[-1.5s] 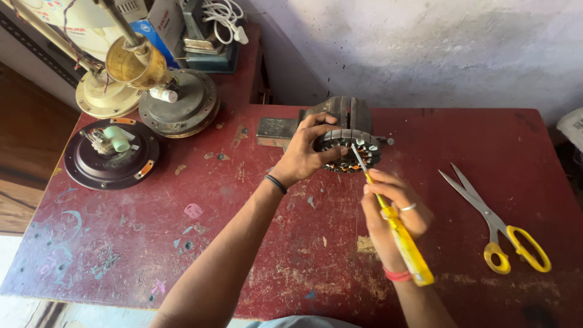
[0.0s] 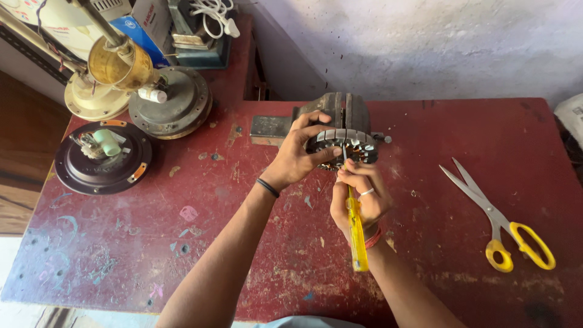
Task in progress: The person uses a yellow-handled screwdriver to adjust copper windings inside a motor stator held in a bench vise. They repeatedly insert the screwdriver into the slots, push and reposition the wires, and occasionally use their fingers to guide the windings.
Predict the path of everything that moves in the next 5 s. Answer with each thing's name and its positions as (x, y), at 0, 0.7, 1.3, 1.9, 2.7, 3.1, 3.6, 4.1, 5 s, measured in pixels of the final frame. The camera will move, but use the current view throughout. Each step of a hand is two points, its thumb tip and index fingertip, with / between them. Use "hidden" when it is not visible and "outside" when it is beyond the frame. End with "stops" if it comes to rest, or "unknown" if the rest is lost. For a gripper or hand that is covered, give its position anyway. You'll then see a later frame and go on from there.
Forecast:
yellow-handled screwdriver: (353, 211) (358, 220) (433, 238) (389, 255) (382, 250) stops
thin copper wire: hidden hidden hidden hidden (322, 201) (333, 166) (329, 138) (329, 139) (341, 161)
left hand: (337, 155)/(337, 139) (334, 152)/(336, 134) (327, 161)/(323, 129) (305, 261)/(313, 269) (315, 187)/(323, 163) (325, 156)/(327, 153) (323, 148)/(328, 161) (325, 148)/(331, 164) (342, 176)/(341, 179)
right hand: (347, 175)/(344, 173) (343, 189)/(341, 185) (392, 205)/(392, 205) (378, 234)/(387, 238) (323, 223)/(323, 217) (340, 172)/(338, 163) (334, 122)/(336, 121) stops

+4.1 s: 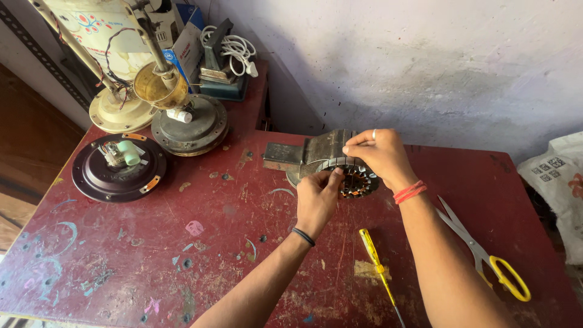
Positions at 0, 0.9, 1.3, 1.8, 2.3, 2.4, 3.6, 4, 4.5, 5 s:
thin copper wire: (343, 162) (350, 184) (350, 205) (351, 218) (353, 223) (353, 223) (348, 184) (354, 176) (352, 174) (357, 181)
left hand: (339, 170)/(342, 185) (352, 196)/(349, 199) (350, 224)/(354, 231) (348, 253)/(357, 253) (338, 259)/(353, 253) (340, 256)/(354, 250) (344, 172)/(336, 150) (345, 175)/(341, 158) (337, 177)/(342, 157) (342, 177)/(344, 157)
right hand: (347, 151)/(347, 146) (347, 150)/(348, 148) (351, 151)/(353, 150) (358, 153)/(357, 150) (350, 179)/(349, 147) (348, 176)/(349, 145) (356, 187)/(362, 184) (358, 174)/(354, 180) (356, 173)/(355, 180) (362, 181)/(360, 194)

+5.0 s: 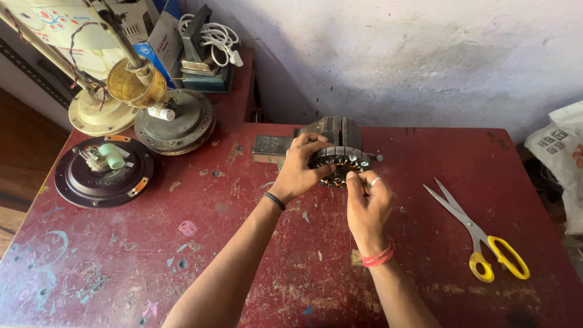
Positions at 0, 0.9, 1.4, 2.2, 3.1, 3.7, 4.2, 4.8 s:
thin copper wire: (347, 173) hidden hidden (339, 263) (325, 239) (349, 273) (338, 213) (328, 217)
left hand: (332, 169)/(333, 148) (340, 169)/(334, 148) (343, 167)/(335, 150) (332, 303)/(340, 308) (321, 216)/(332, 222) outside outside (331, 197)/(337, 179)
right hand: (352, 173)/(351, 186) (376, 251)/(382, 243) (367, 260)/(378, 245) (351, 217)/(340, 216) (321, 279)/(315, 280) (333, 209)/(325, 208) (344, 237)/(334, 229) (330, 241)/(322, 236)

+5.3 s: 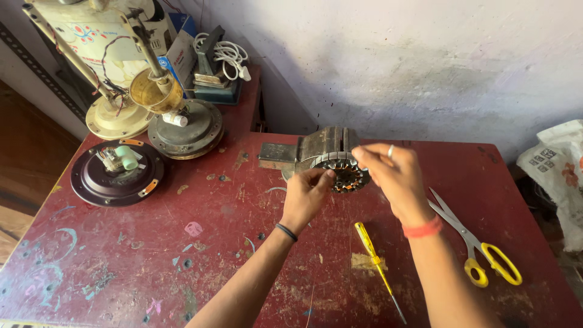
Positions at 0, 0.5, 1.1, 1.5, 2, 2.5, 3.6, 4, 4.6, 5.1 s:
thin copper wire: (342, 164) (336, 164) (343, 208) (332, 224) (328, 238) (340, 221) (322, 260) (340, 197) (343, 255) (318, 249)
left hand: (332, 172)/(332, 176) (331, 168)/(336, 178) (341, 235)/(350, 247) (319, 268)/(322, 278) (309, 305)/(314, 305) (299, 321)/(304, 325) (284, 327)/outside (284, 322)/outside (291, 322)/(300, 320) (325, 202)/(342, 183)
right hand: (359, 155)/(355, 156) (340, 132)/(343, 137) (344, 137)/(346, 143) (341, 140)/(344, 145) (341, 148)/(345, 154) (371, 153)/(372, 154) (347, 183)/(347, 190) (346, 174)/(346, 181) (340, 203)/(338, 214) (304, 305)/(313, 311)

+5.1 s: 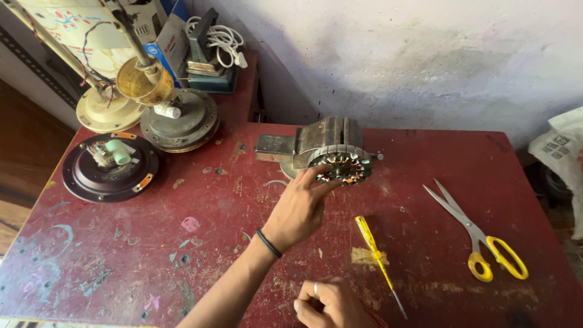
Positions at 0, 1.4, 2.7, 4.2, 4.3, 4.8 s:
thin copper wire: (315, 246) (359, 147) (351, 189) (348, 200) (348, 202) (347, 216)
left hand: (321, 199)/(338, 179) (313, 163)/(327, 140) (320, 159)/(338, 142) (330, 165)/(336, 147) (333, 168)/(335, 148) (337, 173)/(335, 151)
right hand: (301, 303)/(310, 309) (364, 166)/(361, 179) (356, 200)/(352, 211) (355, 221)/(352, 232) (356, 223)/(353, 235) (354, 246)/(352, 259)

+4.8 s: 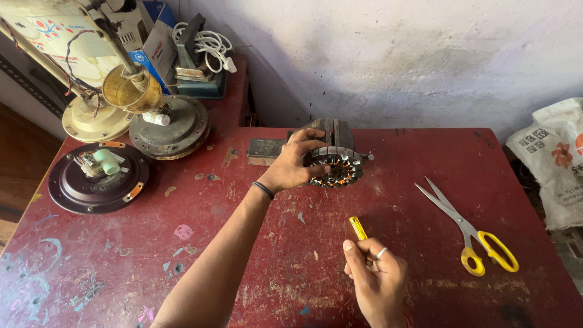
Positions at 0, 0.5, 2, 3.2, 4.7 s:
thin copper wire: (341, 214) (338, 224) (326, 165) (316, 242) (315, 220)
left hand: (329, 172)/(327, 151) (328, 168)/(327, 149) (328, 162)/(330, 148) (333, 172)/(330, 148) (301, 219)/(297, 219)
right hand: (349, 244)/(347, 257) (344, 257)/(341, 270) (332, 165)/(330, 168) (302, 301)/(301, 300) (323, 165)/(332, 146)

